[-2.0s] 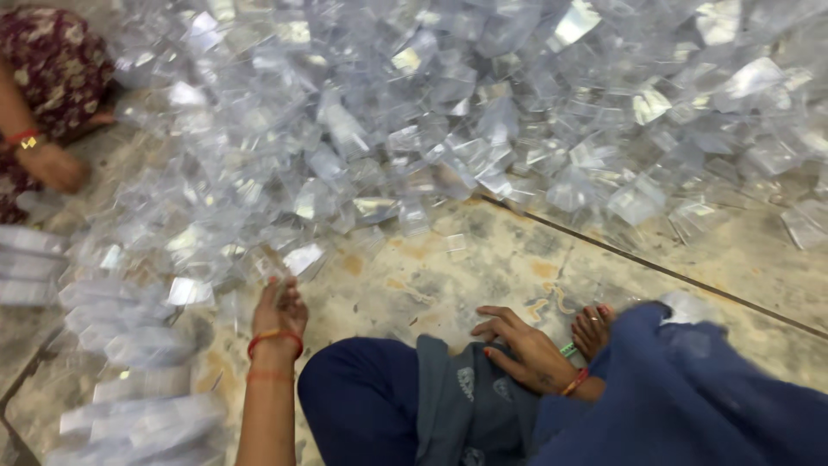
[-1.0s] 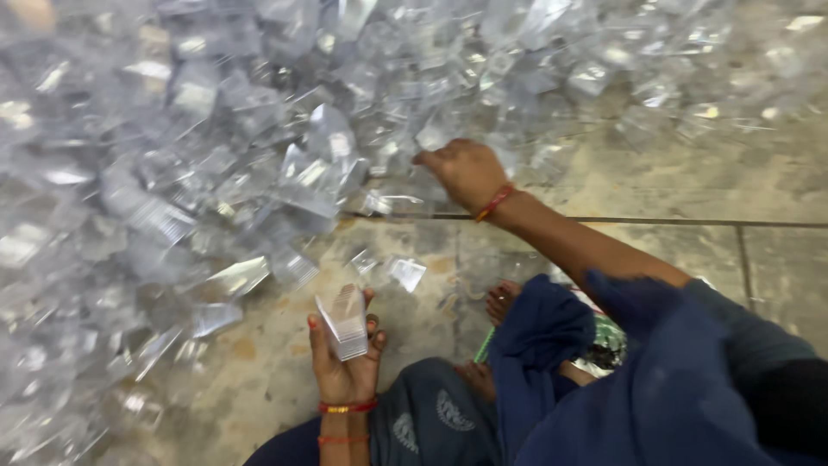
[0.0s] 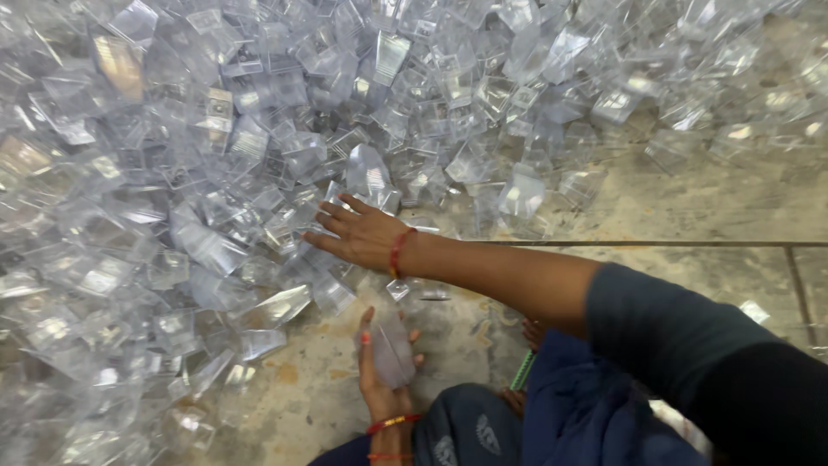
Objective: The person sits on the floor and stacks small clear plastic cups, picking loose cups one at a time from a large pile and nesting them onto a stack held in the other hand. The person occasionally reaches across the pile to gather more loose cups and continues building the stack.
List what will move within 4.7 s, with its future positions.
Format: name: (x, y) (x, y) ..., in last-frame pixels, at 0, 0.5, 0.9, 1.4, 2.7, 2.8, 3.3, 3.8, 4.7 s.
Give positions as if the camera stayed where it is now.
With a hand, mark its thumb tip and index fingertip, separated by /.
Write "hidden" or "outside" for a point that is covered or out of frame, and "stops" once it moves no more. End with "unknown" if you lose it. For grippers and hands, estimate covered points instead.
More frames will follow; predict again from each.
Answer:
tall stack of clear plastic cups: (391, 347) (411, 355) (397, 352) (416, 365) (423, 399) (415, 401) (422, 402) (330, 430) (405, 397)
short stack of clear plastic cups: (369, 176) (394, 291) hidden hidden hidden hidden hidden hidden hidden
small clear plastic cup: hidden hidden (381, 295) (381, 295) (396, 310) (397, 311) (420, 333) hidden hidden
left hand: (360, 336)/(370, 307) (417, 342)/(379, 309) (420, 352)/(361, 319) (434, 368)/(402, 322) (437, 385)/(381, 345) (424, 389)/(373, 349) (437, 390)/(383, 345) (294, 450)/(297, 407) (349, 400)/(394, 367)
right hand: (344, 249)/(315, 233) (412, 316)/(384, 262) (423, 355)/(397, 306) (437, 324)/(433, 322) (401, 342)/(393, 342) (400, 323)/(413, 319) (428, 313)/(421, 311) (397, 379)/(368, 373) (402, 382)/(382, 349)

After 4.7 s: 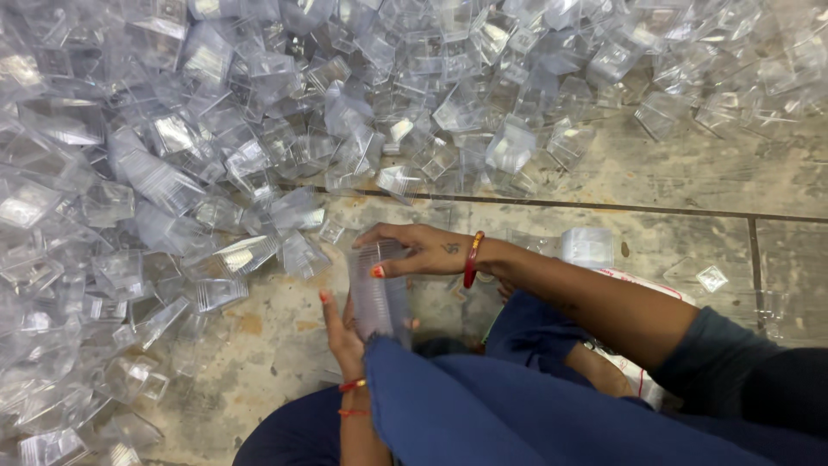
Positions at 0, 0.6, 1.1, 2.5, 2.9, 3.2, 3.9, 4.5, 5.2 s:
tall stack of clear plastic cups: (380, 293) (381, 266) (376, 279) (370, 272) (375, 265) (374, 263) (396, 219) (350, 259) (289, 297)
left hand: (323, 296)/(369, 274) (374, 286)/(354, 262) (342, 286)/(394, 277) (366, 297)/(378, 267) (373, 293)/(352, 259) (376, 297)/(345, 261) (384, 314)/(339, 280) (376, 311)/(328, 261) (275, 317)/(301, 275)
right hand: (379, 271)/(358, 246) (388, 227)/(388, 212) (379, 228)/(390, 224) (383, 254)/(375, 221) (394, 274)/(388, 228) (398, 290)/(389, 224) (407, 260)/(413, 192) (381, 304)/(356, 229) (389, 265)/(395, 248)

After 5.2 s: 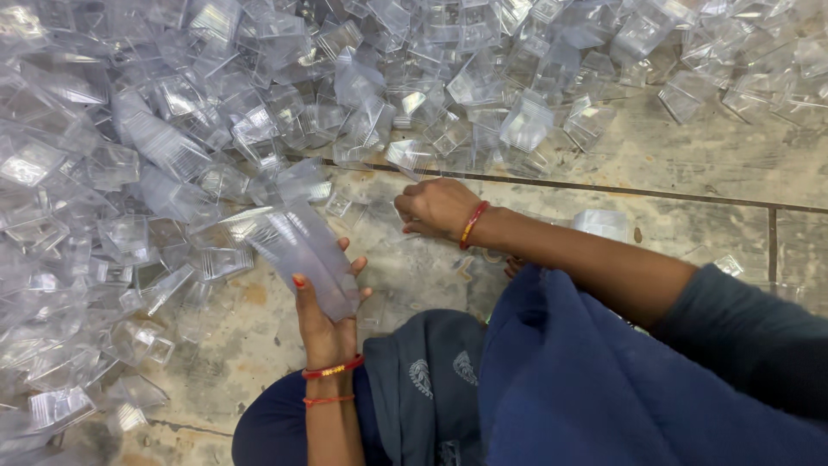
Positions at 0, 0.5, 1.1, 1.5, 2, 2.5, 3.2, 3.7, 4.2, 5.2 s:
tall stack of clear plastic cups: (308, 259) (374, 259) (394, 262) (391, 267) (389, 268) (388, 269) (386, 269) (386, 271) (390, 271) (388, 278)
left hand: (296, 276)/(319, 239) (356, 261)/(382, 247) (365, 294)/(375, 246) (366, 293)/(374, 245) (365, 290)/(375, 246) (364, 286)/(375, 249) (365, 285)/(376, 251) (363, 283)/(375, 253) (367, 278)/(380, 250) (360, 275)/(383, 257)
right hand: (406, 234)/(411, 218) (400, 182)/(392, 177) (402, 277)/(375, 211) (403, 282)/(371, 212) (403, 288)/(371, 214) (405, 289)/(370, 217) (403, 292)/(367, 220) (404, 295)/(365, 225) (409, 291)/(367, 222) (406, 300)/(365, 229)

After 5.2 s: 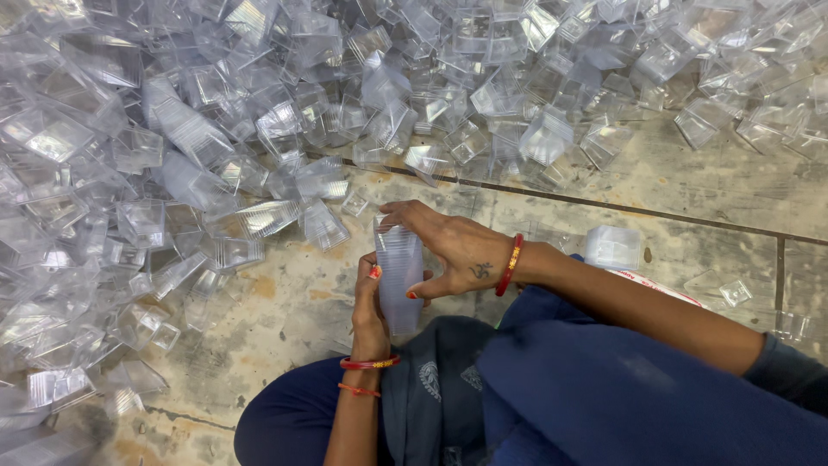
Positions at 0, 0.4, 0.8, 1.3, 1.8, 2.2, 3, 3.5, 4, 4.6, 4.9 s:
tall stack of clear plastic cups: (400, 274) (400, 275) (396, 279) (394, 281) (395, 281) (396, 278) (399, 268) (277, 294) outside hidden hidden
left hand: (372, 270)/(395, 254) (371, 266)/(394, 253) (368, 264)/(392, 255) (367, 262)/(391, 253) (366, 261)/(393, 247) (366, 254)/(399, 246) (385, 251)/(389, 258) (250, 264)/(248, 259) (228, 448)/(212, 455) (213, 361)/(209, 346) (437, 287)/(410, 235)
right hand: (417, 297)/(381, 224) (418, 299)/(379, 226) (417, 300)/(379, 231) (413, 303)/(376, 234) (415, 303)/(378, 235) (415, 301)/(379, 234) (403, 251)/(399, 246) (451, 189)/(435, 189) (428, 268)/(411, 265) (434, 249)/(421, 246) (416, 276)/(408, 277)

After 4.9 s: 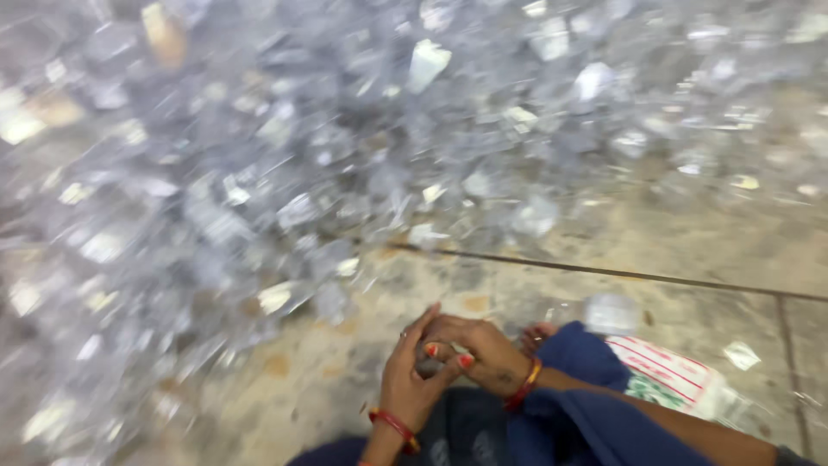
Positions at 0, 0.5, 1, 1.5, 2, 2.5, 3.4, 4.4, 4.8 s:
growing stack of clear plastic cups: (437, 359) (383, 361) (411, 364) (419, 356) (420, 356) (407, 362) (410, 359) (393, 369) (398, 371)
small clear plastic cup: (426, 236) (426, 236) (431, 327) (430, 334) (428, 334) hidden hidden hidden hidden
left hand: (461, 360)/(429, 305) (409, 347)/(377, 320) (416, 337)/(414, 322) (420, 342)/(417, 325) (422, 344)/(418, 323) (402, 337)/(397, 316) (417, 334)/(414, 330) (383, 343)/(385, 336) (394, 343)/(393, 337)
right hand: (438, 349)/(430, 350) (417, 241)/(416, 244) (433, 310)/(428, 307) (438, 313)/(426, 303) (436, 310)/(428, 309) (423, 334)/(414, 320) (454, 243)/(454, 235) (437, 328)/(415, 305) (422, 328)/(425, 316)

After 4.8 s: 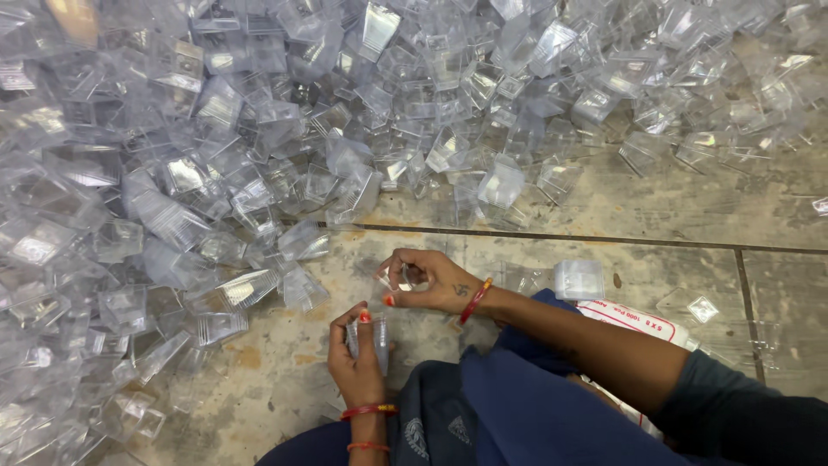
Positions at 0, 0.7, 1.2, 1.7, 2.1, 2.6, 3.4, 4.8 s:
growing stack of clear plastic cups: (370, 344) (369, 350) (373, 347) (386, 347) (388, 338) (389, 339) (388, 334) (386, 359)
short stack of clear plastic cups: (501, 183) (501, 183) (471, 203) (406, 286) (379, 302) (379, 303) (380, 302) hidden
short stack of clear plastic cups: (304, 241) (304, 241) (304, 241) (304, 241) (304, 241) (304, 241) (304, 241) (386, 294)
left hand: (363, 318)/(364, 311) (358, 320)/(362, 306) (341, 315)/(364, 303) (355, 319)/(384, 309) (370, 314)/(387, 308) (370, 315)/(386, 303) (376, 315)/(391, 309) (356, 332)/(368, 313)
right hand: (389, 300)/(393, 287) (402, 298)/(396, 271) (469, 212)/(471, 192) (401, 265)/(391, 256) (391, 298)/(372, 278) (394, 299)/(373, 280) (399, 283)/(377, 279) (380, 260)/(380, 270)

